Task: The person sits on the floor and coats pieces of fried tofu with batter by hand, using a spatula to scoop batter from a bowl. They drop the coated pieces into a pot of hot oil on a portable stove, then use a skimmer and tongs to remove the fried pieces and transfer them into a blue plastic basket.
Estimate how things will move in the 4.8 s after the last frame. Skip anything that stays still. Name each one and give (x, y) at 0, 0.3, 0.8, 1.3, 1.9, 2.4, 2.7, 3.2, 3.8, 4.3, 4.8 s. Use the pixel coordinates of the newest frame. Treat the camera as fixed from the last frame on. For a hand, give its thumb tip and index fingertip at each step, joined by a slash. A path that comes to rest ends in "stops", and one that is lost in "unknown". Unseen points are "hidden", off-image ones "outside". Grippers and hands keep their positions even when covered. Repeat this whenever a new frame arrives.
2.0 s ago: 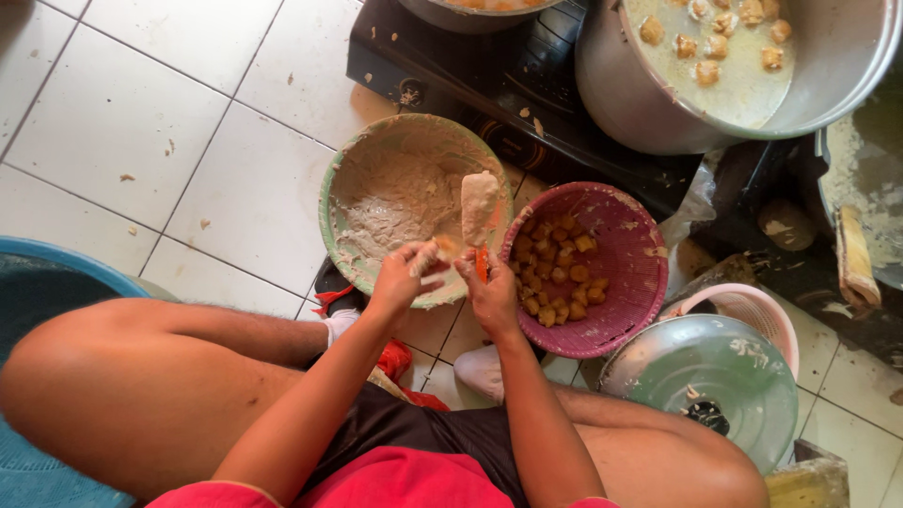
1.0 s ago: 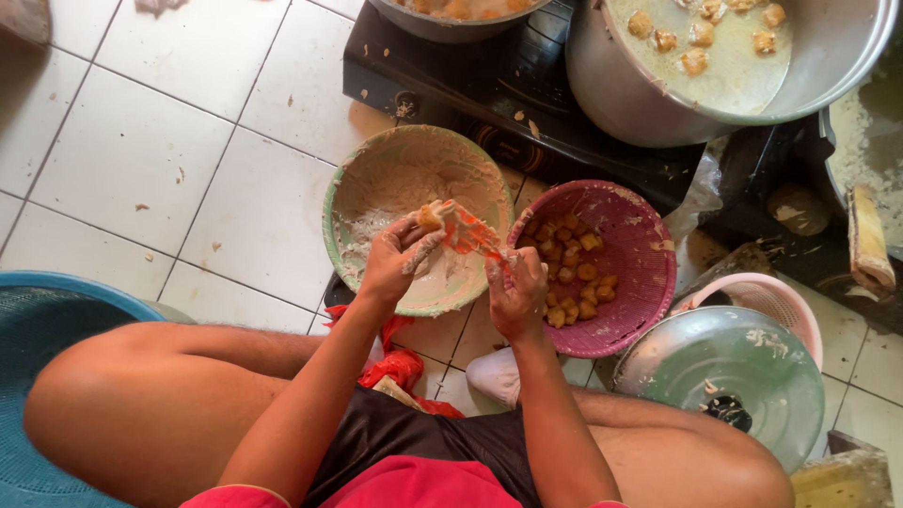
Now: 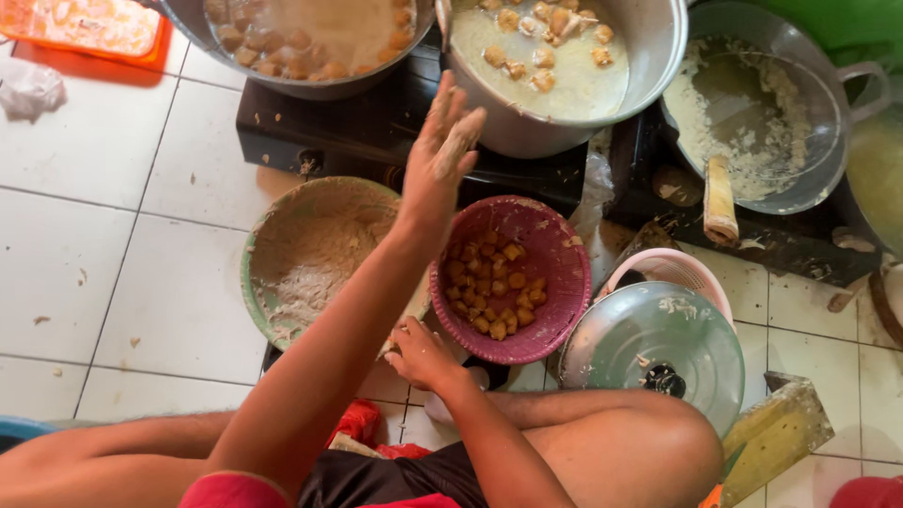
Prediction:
orange plastic spatula: (387, 315) (388, 330) (388, 330) (388, 330) (388, 330) (388, 330) (388, 330) (364, 323) (316, 338) (322, 315) (397, 250)
fried tofu piece: hidden hidden hidden hidden (428, 290) (400, 292) (387, 308) (242, 345) (277, 354) (266, 335) (372, 303)
left hand: (469, 127)/(442, 83) (374, 235)/(361, 205) (341, 307)/(336, 287) (352, 309)/(354, 292) (418, 310)/(410, 276) (390, 301)/(390, 283) (375, 313)/(381, 307) (242, 343)/(236, 358) (282, 349)/(271, 351) (275, 328)/(265, 335) (384, 302)/(382, 297)
right hand: (390, 353)/(394, 333) (480, 275)/(477, 270) (496, 319)/(507, 306) (506, 317)/(517, 314) (437, 276)/(438, 272) (412, 284)/(427, 273) (396, 299)/(404, 291) (396, 337)/(390, 326) (342, 358)/(348, 359) (350, 337)/(338, 334) (391, 287)/(396, 287)

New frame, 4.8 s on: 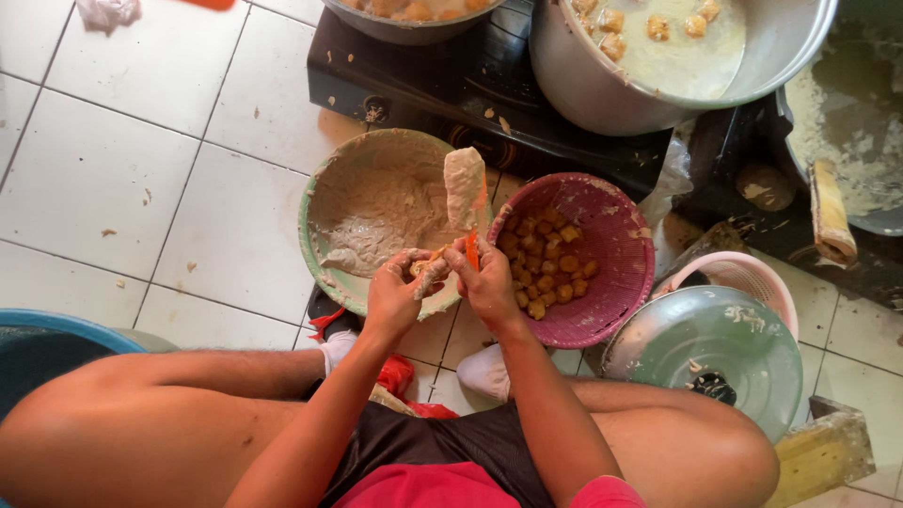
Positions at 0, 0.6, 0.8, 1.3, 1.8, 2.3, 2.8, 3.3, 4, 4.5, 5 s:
orange plastic spatula: (468, 214) (446, 219) (445, 220) (452, 222) (438, 263) (427, 294) (423, 286) stops
wire skimmer with wooden handle: (828, 200) (828, 200) (828, 200) (828, 200) (828, 200) (828, 200) (828, 200) (840, 158) outside outside outside
fried tofu piece: (425, 264) (387, 205) (421, 196) (398, 188) (540, 94) hidden hidden hidden hidden hidden hidden
left hand: (438, 265)/(434, 260) (399, 196)/(400, 196) (418, 214)/(408, 177) (414, 208)/(400, 166) (524, 127)/(504, 106) (459, 217)/(434, 180) (366, 188)/(350, 163) (347, 215)/(356, 188) (373, 230)/(374, 164) (440, 327)/(469, 287) (435, 336)/(450, 307)
right hand: (450, 251)/(452, 252) (466, 244)/(440, 262) (463, 247)/(455, 244) (478, 250)/(482, 242) (428, 318)/(434, 296) (439, 298)/(449, 281) (871, 255)/(806, 252) (819, 162)/(816, 163) (671, 72)/(686, 56) (481, 99)/(510, 55) (502, 112)/(532, 73)

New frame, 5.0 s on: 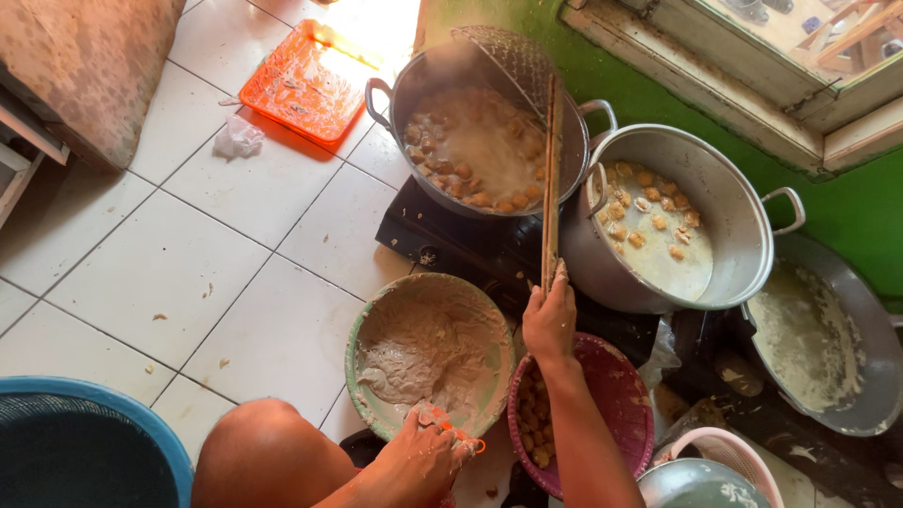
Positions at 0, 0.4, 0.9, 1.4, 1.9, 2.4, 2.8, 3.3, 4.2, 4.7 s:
wire skimmer with wooden handle: (552, 155) (563, 166) (502, 188) (497, 197) (508, 202) (496, 212) (493, 213) (505, 211) (407, 231) (304, 266)
blue plastic basket: (78, 454) (78, 454) (78, 454) (78, 454) (78, 454) (78, 454) outside (49, 453) (210, 296) (211, 298)
batch of cooked battered tofu: hidden hidden hidden (451, 127) (484, 133) (475, 138) (473, 146) (481, 138) (335, 123) (243, 251)
left hand: (449, 478)/(467, 449) (443, 494)/(461, 453) (446, 500)/(474, 442) (459, 492)/(477, 443) (459, 465)/(475, 444) outside outside outside (233, 410)/(181, 414) (231, 415)/(190, 421)
right hand: (536, 285)/(562, 262) (532, 272)/(545, 263) (506, 249)/(501, 253) (529, 244)/(506, 240) (526, 257)/(506, 250) (543, 252)/(515, 246) (544, 239)/(519, 241) (557, 251)/(531, 246) (526, 369)/(497, 328) (434, 390)/(413, 327)

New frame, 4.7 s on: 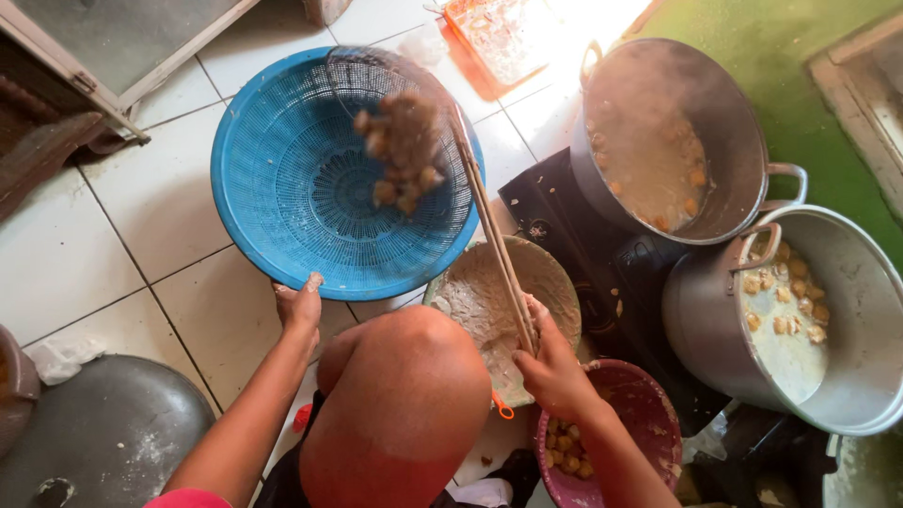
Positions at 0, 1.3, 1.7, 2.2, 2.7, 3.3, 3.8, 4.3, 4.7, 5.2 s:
wire skimmer with wooden handle: (477, 183) (720, 217) (695, 215) (673, 221) (660, 224) (701, 219) (580, 199) (521, 152) (677, 172) (793, 203)
batch of cooked battered tofu: (401, 148) (361, 197) stops
left hand: (320, 278)/(287, 265) (554, 434)/(594, 400) (480, 447)/(523, 401) (476, 452)/(521, 404) (478, 449)/(521, 400) (481, 450)/(525, 402) (501, 430)/(512, 419) (460, 463)/(474, 453) (471, 443)/(478, 429) (471, 443)/(481, 427)
right hand: (516, 352)/(524, 288) (624, 281)/(669, 272) (625, 274)/(636, 270) (643, 304)/(644, 295) (664, 293)/(642, 267) (678, 306)/(661, 269) (587, 392)/(573, 341) (527, 365)/(550, 288) (600, 358)/(628, 308) (663, 325)/(698, 303)

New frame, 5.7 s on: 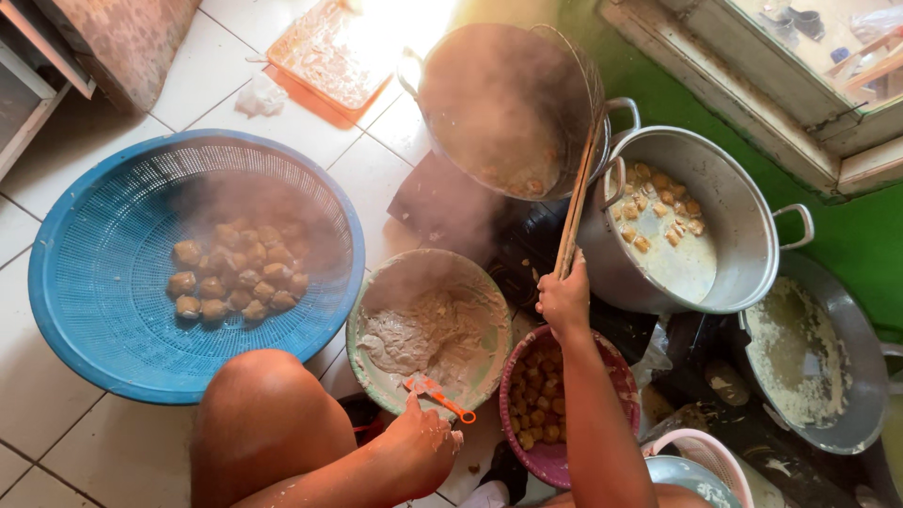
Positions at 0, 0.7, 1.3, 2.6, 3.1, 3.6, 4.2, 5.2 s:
wire skimmer with wooden handle: (583, 169) (530, 189) (555, 176) (502, 169) (444, 189) (341, 219) (595, 149) (587, 199)
blue plastic basket: (196, 265) (196, 265) (196, 265) (196, 265) (196, 265) (196, 265) (218, 257) (186, 281)
left hand: (434, 465)/(444, 439) (439, 462)/(453, 435) (445, 468)/(459, 436) (445, 476)/(448, 455) (448, 484)/(458, 454) (386, 500)/(435, 477) (138, 361)/(163, 347) (123, 354)/(137, 342)
right hand: (542, 281)/(567, 241) (585, 248)/(548, 234) (527, 224)/(536, 226) (533, 248)/(500, 223) (537, 377)/(496, 317) (453, 402)/(435, 319) (599, 357)/(593, 326) (594, 350)/(588, 330)

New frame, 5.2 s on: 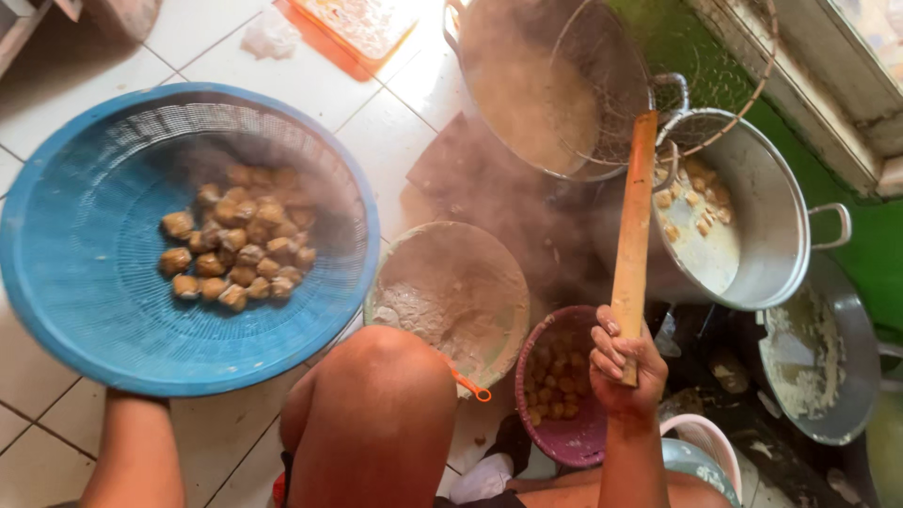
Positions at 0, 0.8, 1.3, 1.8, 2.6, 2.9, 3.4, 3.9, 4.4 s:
wire skimmer with wooden handle: (639, 183) (600, 190) (667, 245) (654, 232) (634, 211) stops
blue plastic basket: (190, 237) (81, 328) (343, 320) stops
fried tofu piece: hidden hidden hidden hidden (536, 335) (527, 354) (513, 353) (504, 366) (508, 363)
left hand: (120, 309)/(134, 297) (90, 423)/(90, 407) (82, 452)/(65, 425) (405, 360)/(396, 293) (470, 372)/(470, 343) (512, 365)/(516, 341) (503, 367)/(506, 354) (509, 377)/(505, 361) (500, 373)/(499, 359)
right hand: (626, 342)/(620, 320) (606, 304)/(596, 289) (709, 239)/(645, 212) (585, 367)/(578, 364) (546, 340)/(544, 338) (539, 362)/(542, 357) (512, 366)/(512, 356) (511, 390)/(521, 376) (510, 376)/(518, 366)

